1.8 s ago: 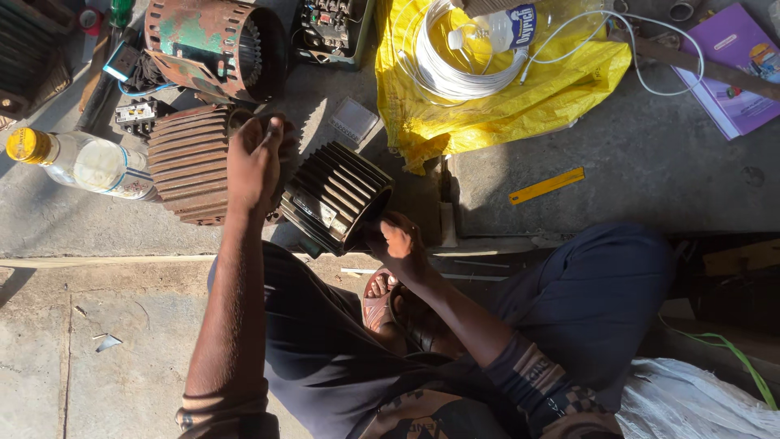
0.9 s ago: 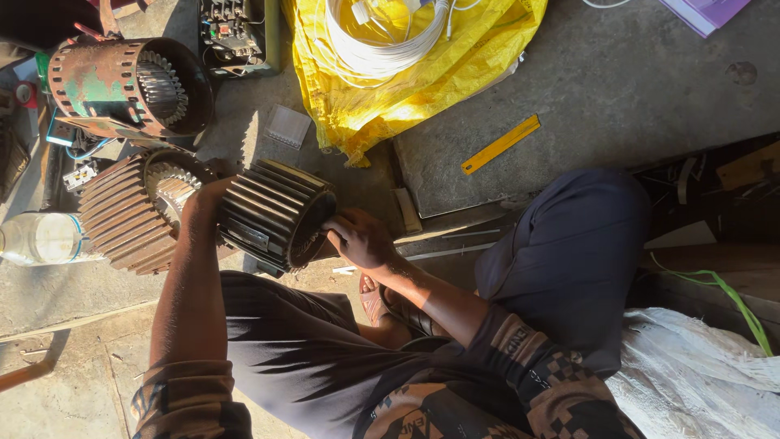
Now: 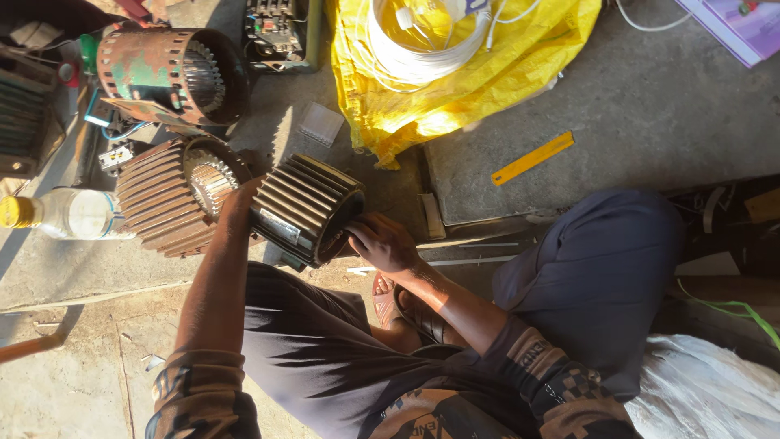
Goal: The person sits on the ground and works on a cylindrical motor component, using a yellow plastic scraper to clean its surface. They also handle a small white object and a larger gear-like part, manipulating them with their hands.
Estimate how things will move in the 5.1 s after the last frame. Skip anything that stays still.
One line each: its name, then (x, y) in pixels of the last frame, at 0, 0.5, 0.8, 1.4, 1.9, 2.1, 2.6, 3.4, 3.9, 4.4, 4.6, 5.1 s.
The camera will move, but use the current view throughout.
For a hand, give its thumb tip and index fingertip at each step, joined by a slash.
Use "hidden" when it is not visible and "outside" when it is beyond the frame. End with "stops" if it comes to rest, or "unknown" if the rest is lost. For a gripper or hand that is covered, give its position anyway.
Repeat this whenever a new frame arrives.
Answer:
small dark finned motor stator: (307, 210) (308, 204) (313, 205) (308, 206) (329, 194) (322, 184) (311, 195) (289, 201) stops
left hand: (274, 174)/(281, 182) (282, 162)/(287, 173) (286, 169)/(293, 176) (284, 166)/(290, 168) (342, 221)/(317, 165) (332, 221)/(326, 174) (298, 196)/(296, 148) (279, 194)/(279, 147) (280, 196)/(277, 152) stops
right hand: (349, 237)/(348, 224) (349, 230)/(351, 217) (353, 230)/(347, 220) (352, 227)/(352, 220) (378, 204)/(384, 173) (378, 196)/(379, 173) (344, 186)/(357, 169) (317, 233)/(312, 227) (314, 238)/(314, 231) stops

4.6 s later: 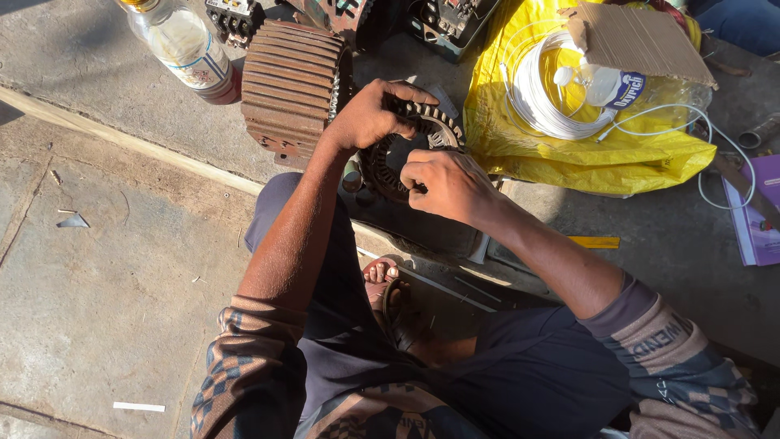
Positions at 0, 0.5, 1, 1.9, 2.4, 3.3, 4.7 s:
left hand: (411, 137)/(433, 103) (407, 136)/(428, 101) (408, 139)/(431, 103) (407, 131)/(429, 95) (408, 131)/(429, 92) (407, 130)/(430, 95) (407, 154)/(431, 118)
right hand: (417, 193)/(420, 189) (411, 191)/(416, 183) (412, 193)/(414, 189) (402, 184)/(405, 177) (414, 186)/(422, 177) (430, 332)/(423, 293) (440, 372)/(440, 367)

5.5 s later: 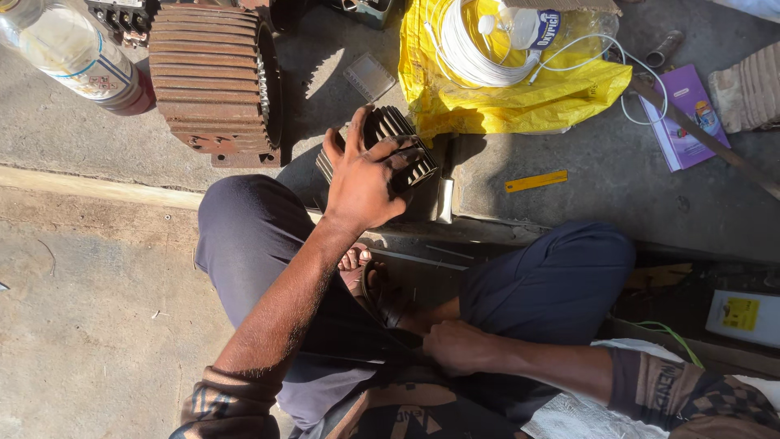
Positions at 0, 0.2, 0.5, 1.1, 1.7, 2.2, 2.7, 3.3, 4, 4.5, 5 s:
small white paper piece: hidden hidden hidden hidden (450, 245) (445, 243) (447, 245) (441, 253) (450, 262) (455, 260) (455, 253)
left hand: (399, 201)/(418, 156) (395, 206)/(417, 158) (426, 201)/(419, 151) (459, 250)/(456, 240) (440, 257)/(439, 244) (444, 252)/(442, 251) (440, 240)/(440, 237) (435, 255)/(437, 246) (437, 251)/(439, 245) (440, 254)/(442, 247) (444, 255)/(447, 247)
right hand: (445, 361)/(446, 358) (431, 352)/(435, 353) (420, 318)/(430, 304) (459, 227)/(458, 217) (458, 243)/(459, 233) (455, 237)/(447, 236) (453, 242)/(452, 237) (452, 246)/(451, 238) (448, 252)/(447, 243) (453, 247)/(452, 243) (457, 248)/(459, 243)

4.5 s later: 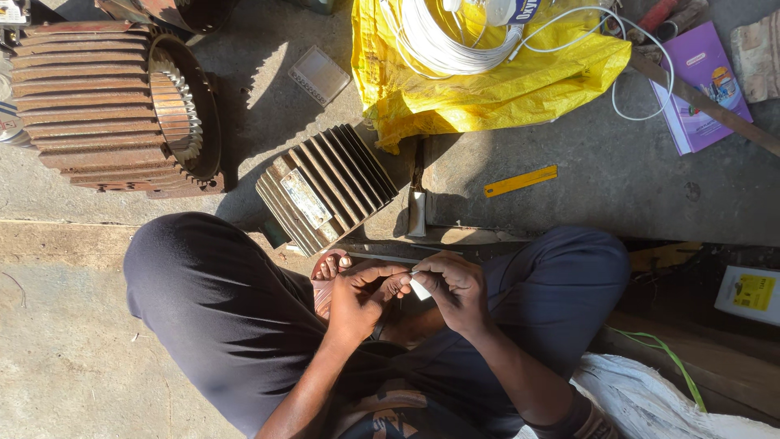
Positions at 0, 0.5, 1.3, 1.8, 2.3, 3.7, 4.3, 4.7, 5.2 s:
small white paper piece: (419, 288) (418, 282) (411, 285) (410, 283) (409, 279) (409, 259) (406, 266) (405, 270) hidden
left hand: (403, 280)/(406, 271) (405, 286)/(409, 275) (407, 288)/(408, 279) (406, 281)/(408, 270) (405, 282)/(406, 273) (415, 286)/(397, 282) (378, 270)/(382, 248) (382, 272)/(386, 251) (393, 275)/(397, 257)
right hand: (416, 275)/(415, 269) (420, 276)/(422, 270) (415, 286)/(418, 280) (413, 271)/(411, 272) (414, 273)/(412, 267) (412, 261)/(407, 257) (403, 253)/(410, 250) (407, 256)/(407, 247) (401, 265)/(401, 260)

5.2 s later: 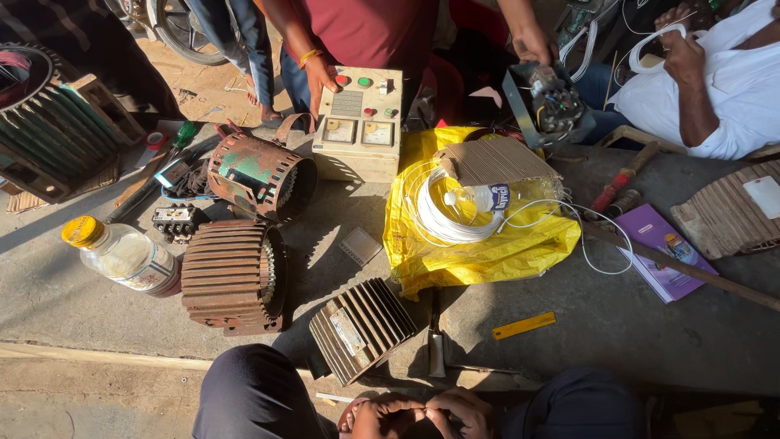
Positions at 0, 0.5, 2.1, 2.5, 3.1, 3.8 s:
left hand: (424, 424)/(428, 404) (409, 410)/(412, 390) unknown

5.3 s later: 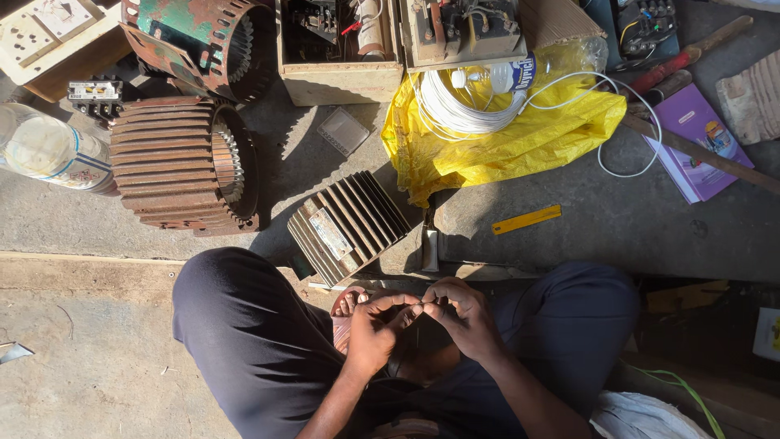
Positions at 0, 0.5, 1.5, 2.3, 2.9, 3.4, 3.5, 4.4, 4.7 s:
small white paper piece: (422, 306) (424, 313) (422, 319) hidden hidden hidden hidden (477, 203) (484, 200)
yellow plastic scraper: (526, 219) (526, 219) (526, 219) (526, 219) (526, 219) (526, 219) (553, 238) (575, 216) (563, 207)
left hand: (420, 313)/(421, 304) (418, 312)/(420, 305) (408, 329)/(414, 308) (420, 328)/(415, 313) (429, 320)/(426, 313) (508, 238)/(515, 224) (497, 230)/(503, 215) (495, 245)/(497, 224) (506, 239)/(504, 206)
right hand: (424, 308)/(425, 301) (428, 313)/(427, 303) (431, 311)/(430, 306) (434, 316)/(430, 310) (446, 308)/(446, 286) (515, 258)/(510, 240) (515, 260)/(509, 248) (577, 213)/(580, 208) (550, 213)/(562, 209)

